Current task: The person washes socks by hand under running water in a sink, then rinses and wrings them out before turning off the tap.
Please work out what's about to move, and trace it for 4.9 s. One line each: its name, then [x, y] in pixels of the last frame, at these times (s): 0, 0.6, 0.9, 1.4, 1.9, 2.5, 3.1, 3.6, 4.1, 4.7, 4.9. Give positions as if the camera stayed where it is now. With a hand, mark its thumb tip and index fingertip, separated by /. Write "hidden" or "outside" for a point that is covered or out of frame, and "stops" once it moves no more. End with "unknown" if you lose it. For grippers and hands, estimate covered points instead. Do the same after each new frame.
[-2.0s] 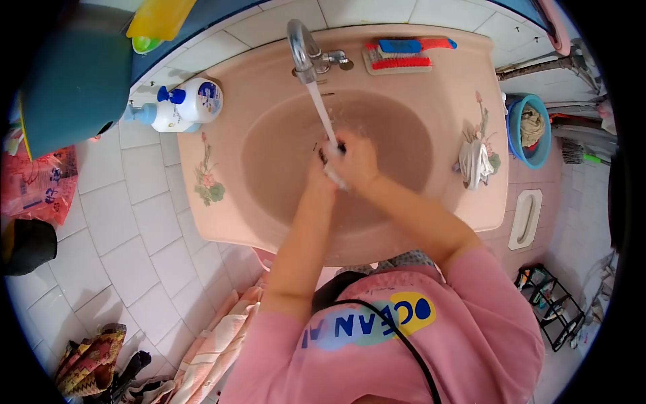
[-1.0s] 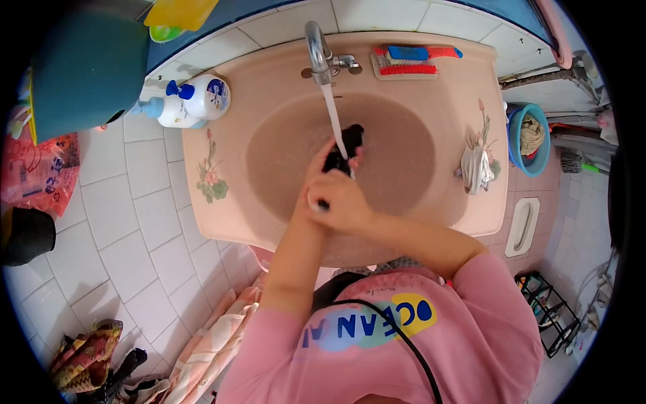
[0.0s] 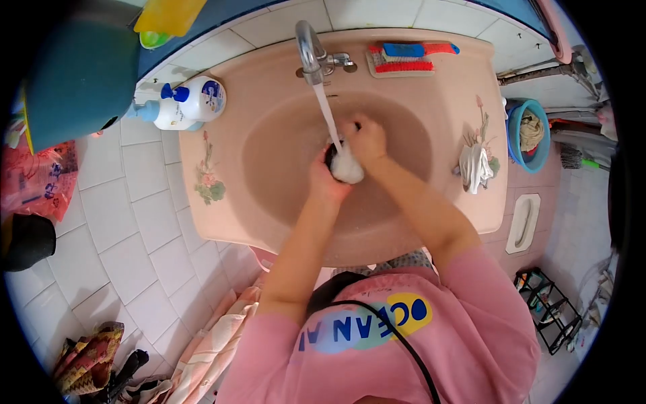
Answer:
black and white socks: [344, 162] [343, 161] [330, 167] [327, 160] [337, 160] [335, 156] [320, 132] [334, 156] [333, 157] [322, 154] [325, 153]
left hand: [325, 145]/[338, 141] [326, 136]/[341, 132] [322, 148]/[338, 145] [304, 141]/[331, 141] [334, 161]/[349, 148] [351, 156]/[353, 150] [318, 123]/[330, 117] [316, 145]/[347, 140] [353, 158]/[354, 155] [317, 142]/[325, 137] [323, 140]/[334, 134]
right hand: [341, 133]/[347, 132] [331, 144]/[336, 138] [322, 163]/[329, 156] [320, 198]/[331, 189] [334, 123]/[327, 125] [310, 138]/[312, 131] [336, 155]/[335, 133] [343, 118]/[333, 119] [311, 146]/[310, 135] [329, 133]/[327, 127] [329, 131]/[327, 134]

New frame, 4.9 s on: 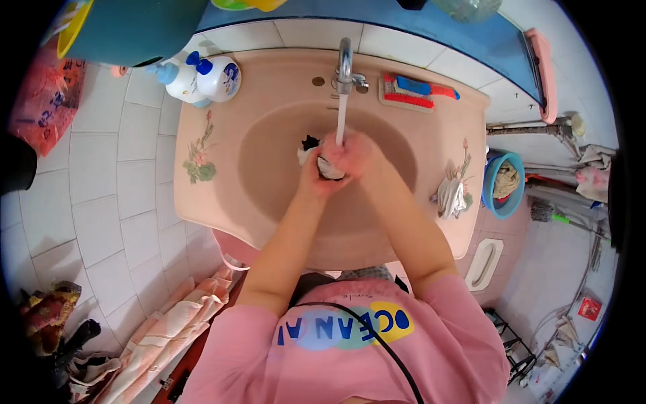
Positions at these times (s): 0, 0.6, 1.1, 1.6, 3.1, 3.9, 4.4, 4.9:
black and white socks: [322, 159] [316, 157] [329, 137] [326, 161] [266, 251] [297, 179] [447, 232] [450, 181]
left hand: [323, 147]/[334, 143] [321, 140]/[324, 138] [318, 125]/[332, 124] [310, 159]/[337, 147] [250, 238]/[292, 241] [322, 196]/[317, 185] [278, 238]/[266, 200] [190, 250]/[191, 244]
right hand: [331, 140]/[328, 142] [340, 125]/[326, 125] [374, 67]/[358, 83] [354, 117]/[332, 121] [259, 212]/[276, 187] [287, 183]/[288, 173] [446, 251]/[461, 245] [442, 191]/[469, 171]

